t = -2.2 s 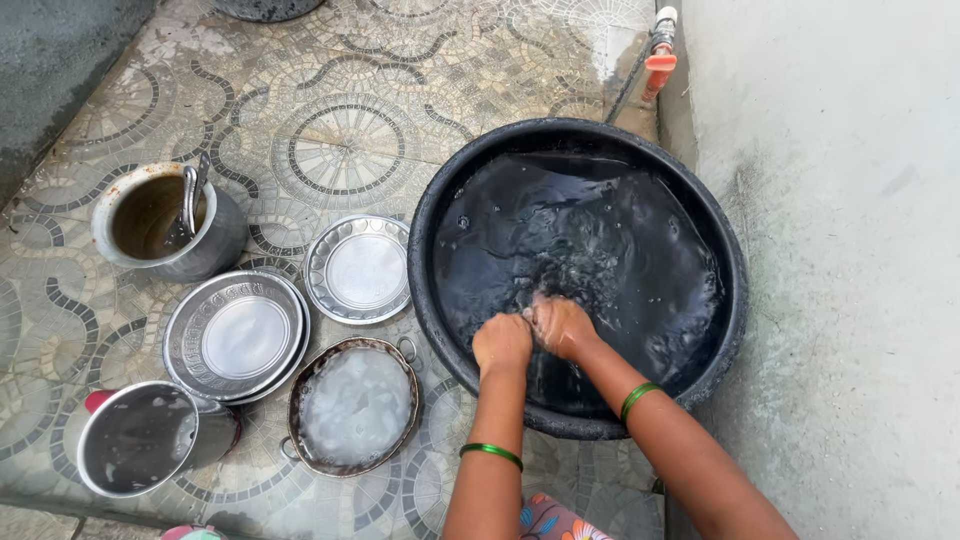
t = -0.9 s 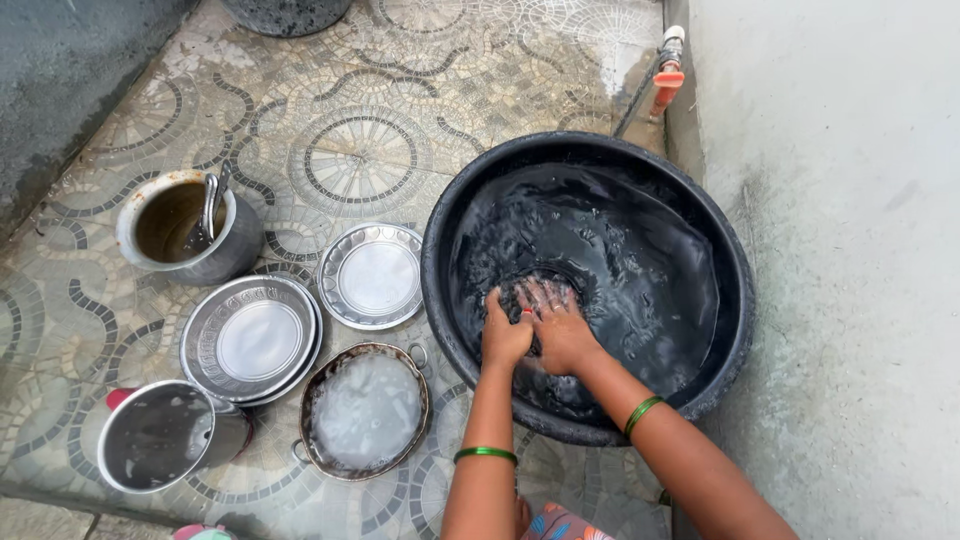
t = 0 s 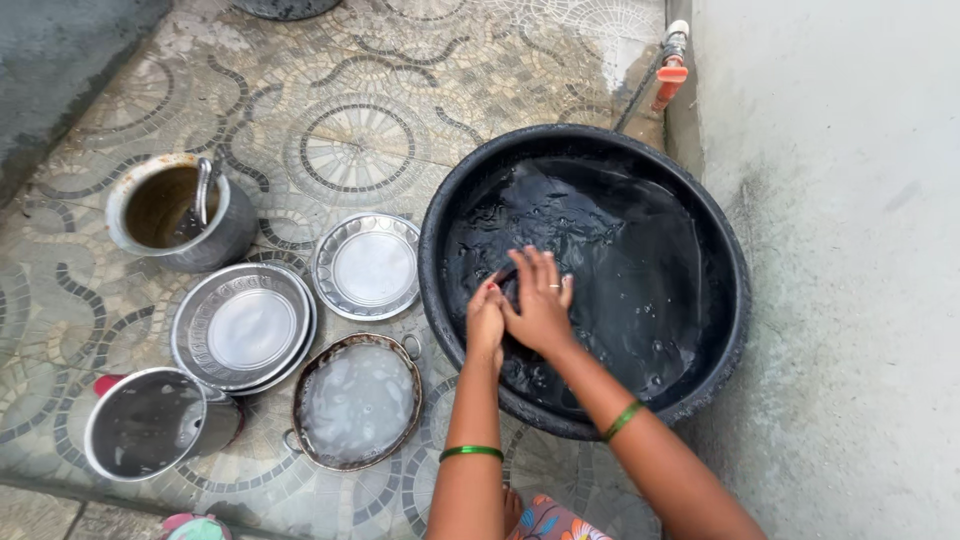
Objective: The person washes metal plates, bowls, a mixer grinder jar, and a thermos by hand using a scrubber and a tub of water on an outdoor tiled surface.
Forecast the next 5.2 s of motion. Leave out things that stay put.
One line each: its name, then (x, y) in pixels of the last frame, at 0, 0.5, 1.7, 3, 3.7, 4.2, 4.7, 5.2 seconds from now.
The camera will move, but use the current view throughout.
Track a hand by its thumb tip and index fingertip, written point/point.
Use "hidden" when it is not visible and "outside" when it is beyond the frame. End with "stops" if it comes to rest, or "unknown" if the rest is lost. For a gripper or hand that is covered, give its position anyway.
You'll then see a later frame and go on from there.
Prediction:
round black plastic lid: (518, 293) (528, 290) (534, 301) (525, 291) (532, 297) (541, 304) (539, 298) (524, 300)
left hand: (496, 284)/(502, 270) (481, 285)/(485, 269) (517, 281)/(517, 286) (512, 313)/(477, 294) (507, 315)/(480, 293) (534, 332)/(520, 298) (518, 316)/(491, 291) (503, 288)/(506, 298)
right hand: (496, 299)/(516, 251) (561, 301)/(586, 267) (546, 317)/(546, 304) (522, 362)/(518, 279) (511, 369)/(519, 281) (515, 373)/(528, 281) (542, 356)/(529, 295) (515, 365)/(505, 294)

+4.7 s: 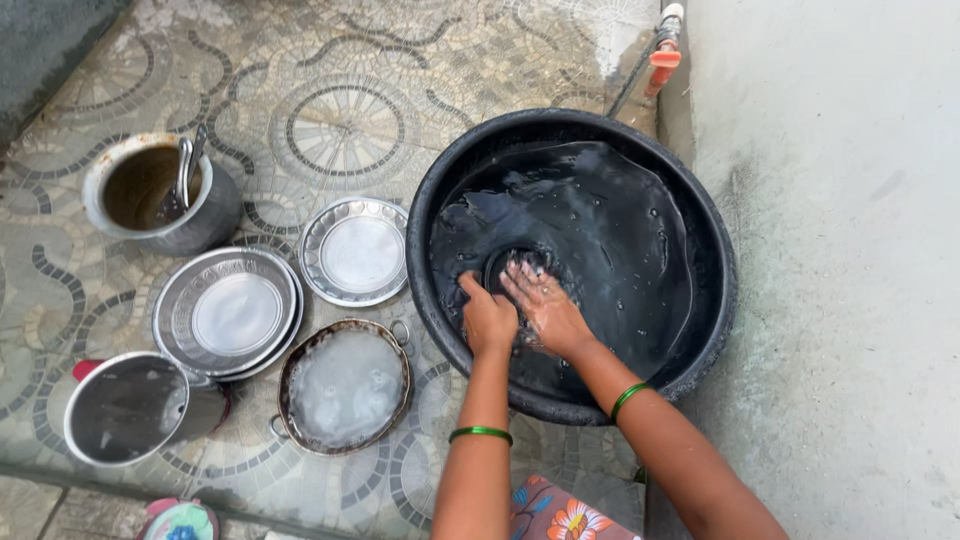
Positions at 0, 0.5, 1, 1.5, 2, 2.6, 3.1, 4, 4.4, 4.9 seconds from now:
round black plastic lid: (518, 278) (503, 279) (527, 282) (527, 271) (521, 283) (510, 282) (537, 302) (523, 272) (506, 267) (510, 269)
left hand: (497, 296)/(469, 272) (482, 268)/(485, 279) (506, 311)/(485, 297) (498, 253)/(476, 241) (478, 265)/(500, 258) (463, 269)/(485, 263) (498, 284)/(492, 281) (487, 258)/(497, 262) (469, 267)/(474, 269) (488, 284)/(471, 274)
right hand: (522, 335)/(508, 274) (495, 344)/(483, 273) (529, 325)/(530, 309) (565, 258)/(554, 260) (525, 244)/(543, 251) (522, 334)/(525, 233) (542, 264)/(556, 276) (534, 287)/(536, 280) (497, 316)/(489, 279) (503, 328)/(503, 307)

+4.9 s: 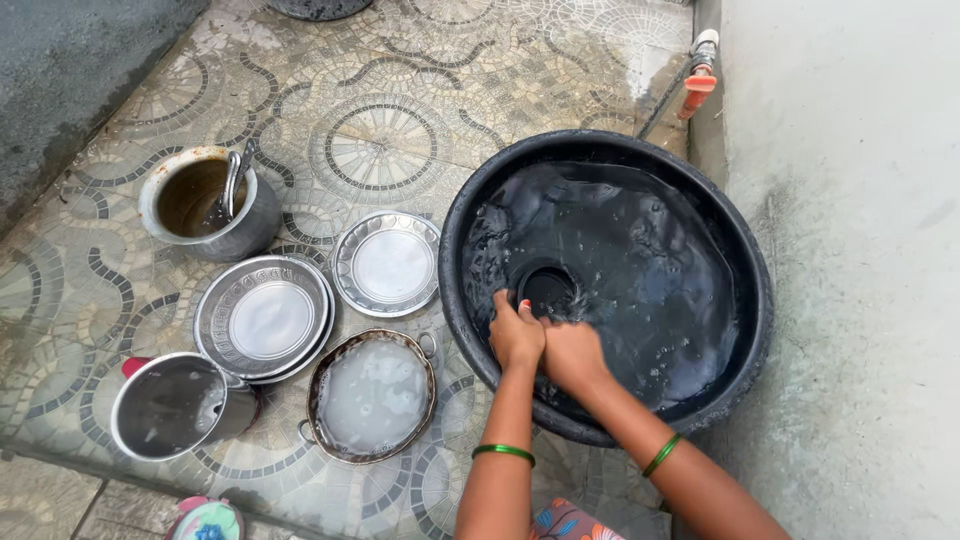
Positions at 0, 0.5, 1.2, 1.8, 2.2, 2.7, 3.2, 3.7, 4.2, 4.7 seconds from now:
round black plastic lid: (546, 291) (562, 313) (604, 268) (534, 302) (546, 296) (573, 306) (566, 225) (318, 287) (29, 481) outside
left hand: (524, 305)/(507, 294) (545, 342)/(530, 334) (557, 330)/(549, 334) (520, 299)/(511, 290) (517, 295)/(505, 283) (562, 376)/(554, 317) (520, 325)/(491, 268) (307, 374)/(234, 321) (16, 512)/(24, 491) outside
right hand: (537, 348)/(538, 328) (565, 366)/(557, 342) (616, 265)/(620, 275) (541, 372)/(540, 314) (547, 351)/(546, 300) (558, 344)/(556, 322) (590, 246)/(573, 245) (371, 290)/(358, 281) (97, 538)/(55, 532) outside

